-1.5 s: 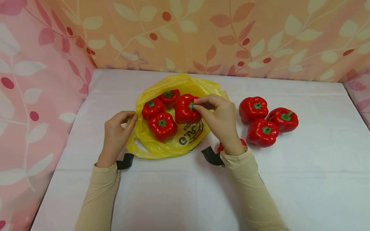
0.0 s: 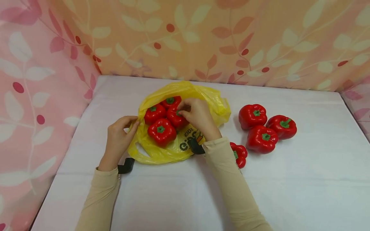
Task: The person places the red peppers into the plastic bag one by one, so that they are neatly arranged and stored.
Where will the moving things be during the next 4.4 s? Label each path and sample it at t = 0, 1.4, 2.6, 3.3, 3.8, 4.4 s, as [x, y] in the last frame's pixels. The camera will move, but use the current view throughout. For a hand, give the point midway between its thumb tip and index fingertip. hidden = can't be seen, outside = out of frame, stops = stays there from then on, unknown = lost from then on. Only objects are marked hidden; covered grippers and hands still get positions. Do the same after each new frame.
red bell pepper: [239, 155] [239, 155] [239, 155] [231, 154] [231, 155] [223, 141]
right hand: [177, 111] [243, 141] [236, 157] [234, 156] [232, 157] [224, 145]

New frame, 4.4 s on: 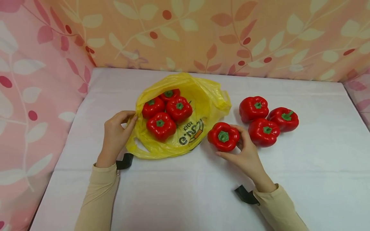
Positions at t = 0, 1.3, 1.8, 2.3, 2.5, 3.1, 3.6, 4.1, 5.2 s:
red bell pepper: [224, 137] [206, 114] [206, 107] [202, 99] [201, 97] [197, 98] stops
right hand: [224, 139] [205, 115] [205, 106] [201, 98] [198, 96] [202, 104] [215, 107] [223, 89] [222, 113]

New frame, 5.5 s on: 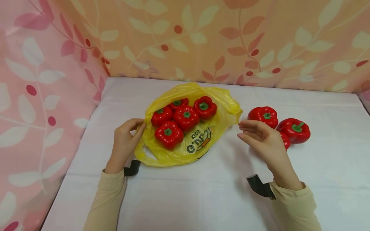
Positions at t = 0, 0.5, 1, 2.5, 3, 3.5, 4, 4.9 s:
red bell pepper: [283, 141] [283, 141] [283, 141] [258, 145] [216, 140] [194, 142] [190, 148] [185, 151]
right hand: [239, 128] [264, 133] [287, 137] [266, 141] [224, 137] [199, 140] [193, 148] [187, 153]

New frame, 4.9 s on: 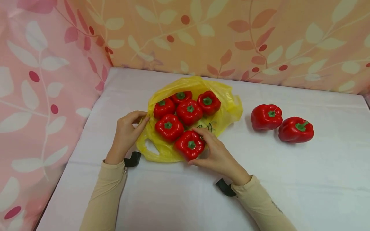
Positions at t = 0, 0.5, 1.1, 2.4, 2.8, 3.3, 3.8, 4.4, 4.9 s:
right hand: [190, 147] [188, 145] [186, 142] [191, 144] [192, 144] [190, 146] [192, 145] [202, 140] [244, 121]

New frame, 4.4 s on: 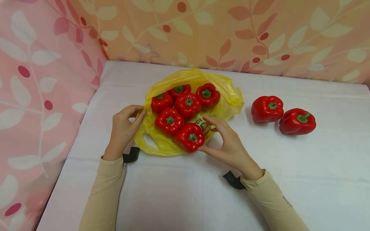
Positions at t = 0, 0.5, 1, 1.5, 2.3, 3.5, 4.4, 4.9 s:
red bell pepper: [267, 109] [267, 109] [267, 109] [268, 109] [264, 109] [250, 116] [211, 119] [208, 119]
right hand: [201, 134] [244, 114] [272, 104] [276, 105] [270, 108] [257, 115] [215, 120] [210, 121]

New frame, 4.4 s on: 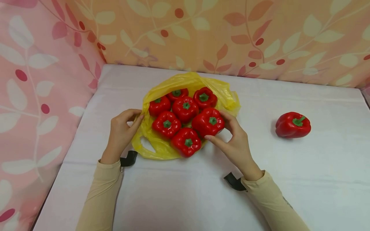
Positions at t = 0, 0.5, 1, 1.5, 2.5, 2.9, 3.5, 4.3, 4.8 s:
right hand: [212, 124] [207, 124] [206, 127] [209, 126] [227, 126] [256, 119] [281, 113] [308, 113] [304, 119]

